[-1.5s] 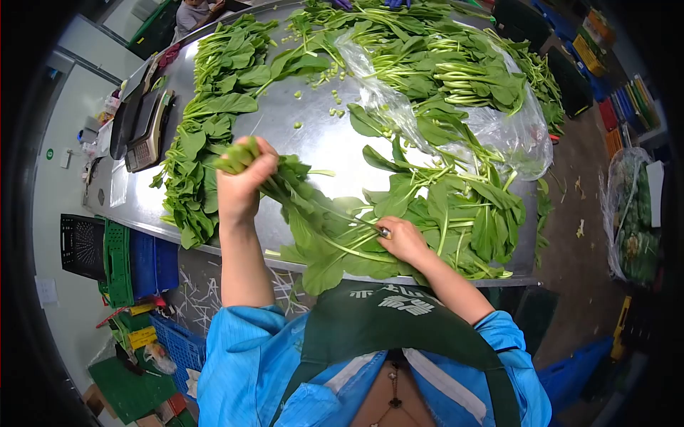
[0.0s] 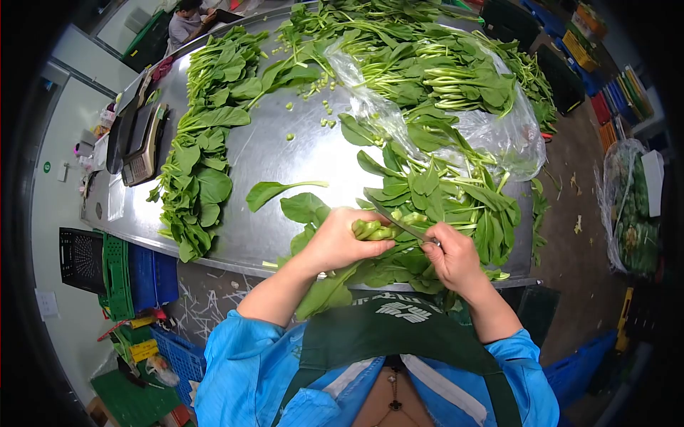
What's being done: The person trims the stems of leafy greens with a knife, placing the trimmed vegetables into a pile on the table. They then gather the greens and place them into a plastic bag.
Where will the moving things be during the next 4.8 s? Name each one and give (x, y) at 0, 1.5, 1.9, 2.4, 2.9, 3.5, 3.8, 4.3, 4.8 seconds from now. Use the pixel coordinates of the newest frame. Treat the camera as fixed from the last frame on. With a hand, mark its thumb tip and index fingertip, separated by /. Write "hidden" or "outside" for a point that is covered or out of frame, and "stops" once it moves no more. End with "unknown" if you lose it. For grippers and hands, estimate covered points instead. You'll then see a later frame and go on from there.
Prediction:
curved knife: (406, 226) (416, 181) (389, 182) (342, 182) (291, 213) (230, 200) (212, 202) (248, 238) (371, 234)
bunch of leafy greens: (351, 254) (317, 181) (178, 204) (200, 209) (189, 222) stops
pile of loose leaves: (449, 213) (449, 213) (449, 213) (449, 213) (449, 213) (449, 213) (449, 213) (449, 213) (424, 237)
single leafy stalk: hidden hidden hidden (150, 192) (150, 192) (149, 174) (126, 197) hidden hidden
left hand: (385, 247)/(384, 230) (271, 142)/(272, 132) (129, 199)/(131, 196) (184, 192)/(174, 190) (144, 229)/(144, 226) (148, 179)/(146, 171) (120, 197)/(121, 185) (162, 208)/(159, 195) (348, 222)/(356, 172)
right hand: (420, 244)/(431, 240) (398, 218)/(403, 217) (378, 218)/(382, 217) (337, 216)/(342, 214) (297, 245)/(299, 239) (225, 230)/(230, 226) (208, 229)/(212, 225) (236, 265)/(250, 258) (355, 244)/(363, 239)

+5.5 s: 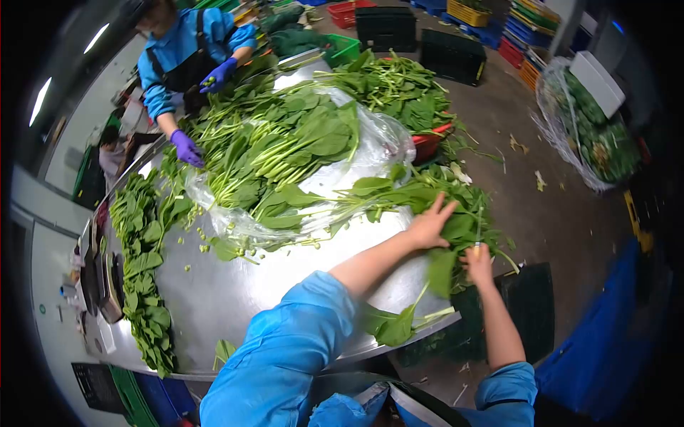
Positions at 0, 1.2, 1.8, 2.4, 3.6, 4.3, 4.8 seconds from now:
curved knife: (478, 235) (298, 164) (267, 236) (301, 316) (334, 281) (280, 334) (287, 313)
bunch of leafy greens: (299, 147) (311, 168) (201, 265) (232, 297) (217, 312) (267, 340) (267, 342)
left hand: (444, 246)/(454, 200) (306, 179)/(304, 171) (195, 295)/(168, 239) (271, 307)/(266, 296) (223, 329)/(220, 315) (271, 346)/(261, 333) (264, 356)/(259, 342)
right hand: (468, 250)/(471, 246) (301, 174)/(290, 160) (252, 281)/(247, 257) (300, 341)/(309, 332) (322, 305)/(331, 307) (295, 351)/(307, 346) (280, 351)/(280, 335)

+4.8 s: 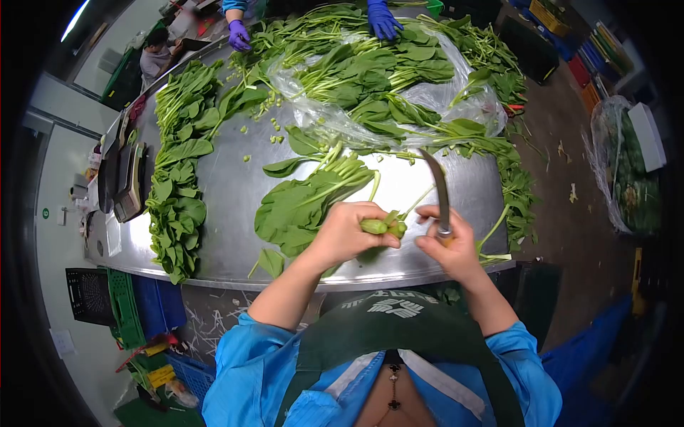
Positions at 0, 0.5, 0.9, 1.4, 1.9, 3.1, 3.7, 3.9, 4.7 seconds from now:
curved knife: (441, 195) (420, 166) (390, 160) (366, 172) (426, 205) (387, 208) (443, 193) (481, 168) (355, 167)
bunch of leafy greens: (376, 235) (388, 233) (306, 237) (342, 222) (349, 230) (336, 242) (372, 245) (319, 247) (279, 250)
left hand: (396, 243)/(392, 225) (404, 233)/(397, 202) (320, 241)/(314, 228) (351, 210)/(343, 195) (371, 225)/(362, 206) (352, 257)/(353, 236) (378, 269)/(380, 248) (340, 247)/(338, 231) (291, 246)/(293, 220)
right hand: (418, 238)/(421, 220) (403, 211)/(405, 196) (389, 185)/(394, 172) (374, 210)/(378, 198) (417, 223)/(424, 217) (403, 227)/(411, 220) (408, 239)/(410, 215) (460, 205)/(466, 199) (371, 185)/(371, 173)

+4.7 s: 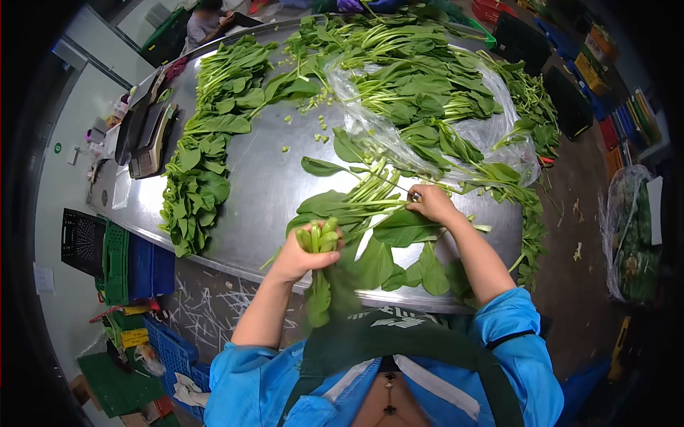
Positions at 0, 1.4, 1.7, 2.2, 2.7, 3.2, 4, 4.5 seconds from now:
curved knife: (398, 187) (430, 249) (408, 218) (406, 163) (439, 241) (478, 255) (403, 187) (390, 190)
bunch of leafy greens: (321, 256) (389, 264) (381, 268) (311, 257) (399, 265) (415, 277) (355, 263) (322, 267)
left hand: (336, 256)/(341, 230) (395, 280)/(401, 253) (391, 280)/(392, 251) (327, 258)/(324, 240) (405, 282)/(409, 258) (413, 295)/(424, 270) (368, 266)/(361, 229) (331, 271)/(331, 245)
right hand: (409, 208)/(411, 197) (450, 264)/(454, 251) (404, 257)/(406, 244) (389, 183)/(394, 180) (449, 261)/(460, 253) (460, 266)/(473, 254) (392, 229)/(397, 222) (392, 210)/(398, 200)

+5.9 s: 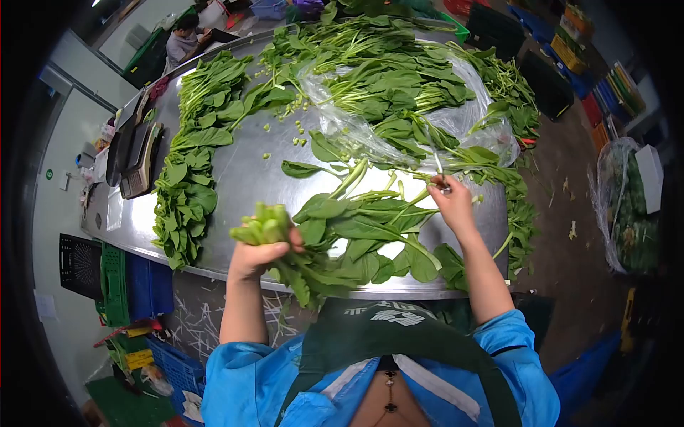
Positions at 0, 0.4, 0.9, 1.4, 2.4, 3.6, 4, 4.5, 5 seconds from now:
curved knife: (439, 169) (394, 184) (377, 140) (353, 167) (411, 233) (327, 198) (287, 201) (270, 227) (393, 209)
bunch of leafy greens: (283, 246) (272, 256) (303, 267) (298, 260) (377, 252) (330, 252) (173, 247) (184, 219) (182, 225)
left hand: (284, 249)/(290, 217) (285, 256)/(282, 234) (300, 275)/(300, 225) (301, 260)/(301, 235) (375, 276)/(387, 247) (329, 256)/(321, 225) (140, 242)/(142, 234) (156, 209)/(153, 210) (265, 207)/(266, 201)
right hand: (430, 189)/(434, 180) (392, 197)/(392, 188) (362, 158)/(370, 155) (345, 191)/(352, 184) (426, 253)/(438, 246) (320, 237)/(329, 217) (290, 238)/(289, 228) (261, 256)/(265, 250) (393, 187)/(394, 187)

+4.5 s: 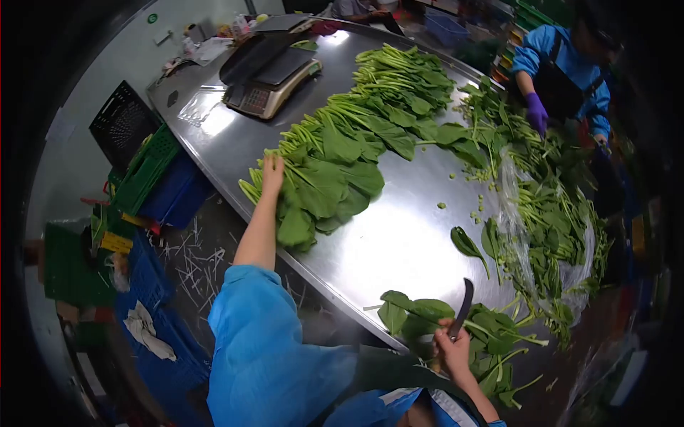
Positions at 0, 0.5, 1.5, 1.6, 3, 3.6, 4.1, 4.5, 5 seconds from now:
curved knife: (463, 312) (512, 328) (521, 368) (528, 362) hidden (575, 284) (529, 335) (522, 349) (506, 282)
single leafy stalk: (427, 315) (427, 315) (496, 330) (505, 338) (451, 279) (514, 289) (479, 327) (480, 318) (470, 277)
bunch of leafy greens: hidden hidden (590, 274) (590, 274) (561, 231) (578, 303) (549, 350) (548, 352) (548, 332)
left hand: (280, 157)/(271, 152) (456, 282)/(461, 278) (515, 338)/(516, 331) (525, 353)/(524, 345) (528, 271)/(517, 255) (543, 309)/(544, 287) (520, 344)/(520, 328) (508, 348)/(519, 332) (527, 326)/(528, 308)
right hand: (437, 331)/(439, 325) (524, 314)/(521, 312) (524, 370)/(522, 371) (527, 377)/(527, 376) (564, 255)/(568, 234) (555, 312)/(567, 288) (528, 355)/(532, 353) (527, 356)/(527, 358) (500, 287)/(502, 292)

